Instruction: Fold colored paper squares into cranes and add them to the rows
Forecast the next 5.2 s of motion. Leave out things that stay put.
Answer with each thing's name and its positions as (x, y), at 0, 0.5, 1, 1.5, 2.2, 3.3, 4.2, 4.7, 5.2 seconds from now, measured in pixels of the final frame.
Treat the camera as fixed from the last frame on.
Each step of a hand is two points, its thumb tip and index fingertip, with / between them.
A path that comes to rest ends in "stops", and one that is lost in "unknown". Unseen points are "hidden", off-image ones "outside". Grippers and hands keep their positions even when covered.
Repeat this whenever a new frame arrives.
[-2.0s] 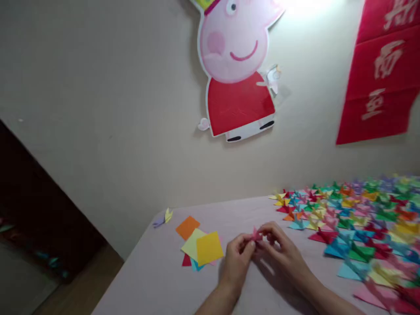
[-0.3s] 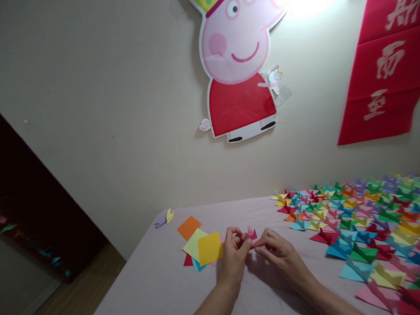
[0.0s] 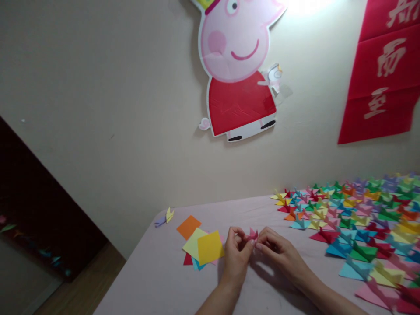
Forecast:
pink paper crane: (253, 235) (250, 235) (250, 235) (255, 235) (252, 234) (253, 235) (261, 250) (264, 254) (265, 257)
left hand: (256, 239)/(245, 237) (253, 237)/(243, 238) (252, 236)/(245, 240) (255, 241)/(254, 239) (252, 237)/(249, 239) (256, 241)/(254, 241) (261, 247)/(261, 247) (263, 248)/(262, 249) (264, 251)/(263, 251)
right hand: (255, 241)/(259, 251) (254, 246)/(250, 244) (253, 249)/(254, 253) (256, 241)/(262, 251) (255, 246)/(257, 252) (257, 241)/(262, 250) (260, 238)/(260, 242) (262, 241)/(262, 245) (262, 240)/(262, 245)

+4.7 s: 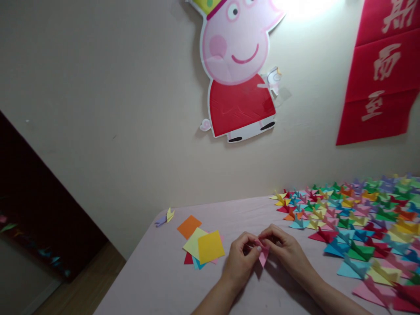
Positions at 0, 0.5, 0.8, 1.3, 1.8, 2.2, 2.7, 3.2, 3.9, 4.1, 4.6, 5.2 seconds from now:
pink paper crane: (263, 253) (264, 256) (263, 254) (262, 251) (263, 251) (260, 247) (264, 253) (262, 251) (254, 243) (254, 243) (254, 240) (253, 246)
left hand: (262, 248)/(262, 248) (263, 251)/(263, 250) (263, 247)/(262, 248) (261, 245)/(261, 248) (262, 247)/(262, 248) (259, 244)/(259, 245) (262, 249)/(263, 250) (262, 248)/(262, 249) (255, 236)/(252, 240) (254, 236)/(251, 240) (255, 236)/(253, 240) (247, 230)/(248, 232)
right hand: (261, 240)/(262, 244) (262, 240)/(262, 245) (262, 236)/(258, 239) (261, 239)/(262, 243) (262, 239)/(259, 245) (266, 229)/(261, 233) (263, 238)/(265, 243) (267, 228)/(265, 237) (260, 239)/(250, 235) (260, 239)/(249, 232) (259, 240)/(253, 230) (258, 242)/(256, 246)

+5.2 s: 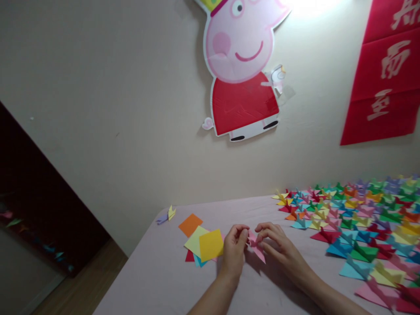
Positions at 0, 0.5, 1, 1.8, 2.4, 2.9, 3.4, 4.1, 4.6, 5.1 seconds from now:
pink paper crane: (255, 245) (257, 248) (260, 239) (258, 234) (258, 238) (254, 234) (262, 236) (257, 233) (260, 232) (254, 246)
left hand: (249, 229)/(250, 231) (252, 240)/(254, 242) (245, 233)/(246, 226) (259, 245)/(264, 249) (252, 238)/(253, 234) (254, 242)/(256, 240) (265, 248)/(266, 243) (264, 248)/(263, 252) (264, 243)/(267, 252) (251, 237)/(252, 238)
right hand: (259, 241)/(258, 245) (259, 242)/(260, 248) (262, 234)/(263, 240) (262, 235)/(263, 241) (262, 234)/(262, 240) (260, 238)/(259, 241) (264, 231)/(266, 237) (262, 237)/(263, 242) (263, 234)/(264, 237) (256, 242)/(260, 249)

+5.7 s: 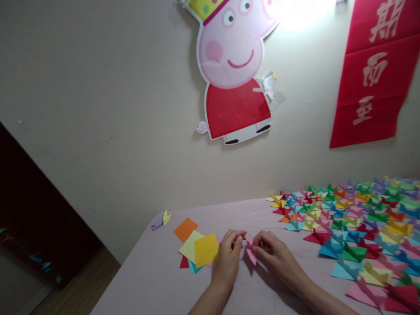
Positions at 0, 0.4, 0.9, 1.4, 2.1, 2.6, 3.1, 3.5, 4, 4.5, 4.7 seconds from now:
pink paper crane: (250, 249) (253, 253) (253, 252) (252, 254) (253, 253) (253, 255) (253, 256) (256, 239) (253, 241) (254, 243) (251, 249)
left hand: (240, 238)/(247, 237) (247, 253)/(251, 252) (247, 251)/(251, 253) (246, 247)/(248, 252) (248, 249)/(249, 252) (247, 252)/(250, 256) (246, 249)/(249, 253) (256, 255)/(259, 251) (258, 253)/(257, 258) (248, 237)/(250, 247) (245, 238)/(244, 238)
right hand: (253, 246)/(255, 251) (257, 251)/(257, 256) (256, 238)/(258, 249) (255, 248)/(257, 254) (253, 250)/(257, 257) (257, 251)/(258, 259) (255, 251)/(258, 258) (260, 236)/(261, 244) (257, 239)/(258, 247) (257, 238)/(258, 245) (254, 245)/(254, 252)

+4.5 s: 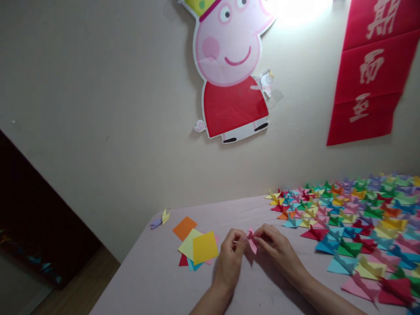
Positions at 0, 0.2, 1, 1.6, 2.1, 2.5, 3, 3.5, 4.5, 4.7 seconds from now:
pink paper crane: (252, 241) (249, 246) (251, 253) (295, 236) (293, 236) (300, 236) stops
stack of colored paper squares: (200, 249) (200, 249) (200, 249) (200, 249) (200, 249) (200, 249) (200, 249) (200, 249) (196, 250) (192, 251)
left hand: (246, 235)/(248, 244) (243, 235)/(242, 236) (239, 252)/(247, 243) (237, 248)/(245, 239) (237, 248)/(245, 240) (236, 247)/(244, 239) (223, 241)/(230, 228) (193, 270)/(198, 243) (182, 255)/(190, 247) (174, 249)/(181, 240)
right hand: (255, 235)/(256, 243) (252, 243)/(252, 249) (253, 250)/(255, 257) (294, 228)/(300, 236) (300, 225)/(304, 233) (303, 207)/(304, 209) (257, 308)/outside (258, 306)/(255, 313) (254, 308)/outside (255, 310)/outside

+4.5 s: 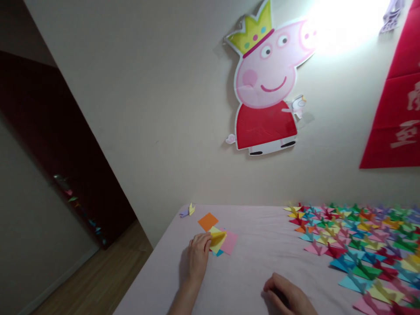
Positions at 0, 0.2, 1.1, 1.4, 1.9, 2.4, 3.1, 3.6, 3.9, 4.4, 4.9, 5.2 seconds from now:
stack of colored paper squares: (219, 240) (215, 240) (216, 232) (216, 236) (221, 238) (219, 236) (217, 233) (218, 236) (218, 235) (214, 228) (218, 233) (218, 233)
left hand: (207, 241)/(214, 237) (202, 235)/(207, 229) (211, 241)/(213, 238) (207, 241)/(211, 237) (213, 241)/(213, 240) (208, 238)/(210, 242) (206, 235)/(208, 234) (218, 251)/(215, 233) (215, 246)/(217, 236) (204, 237)/(210, 234) (210, 258)/(219, 242) (215, 253)/(218, 252)

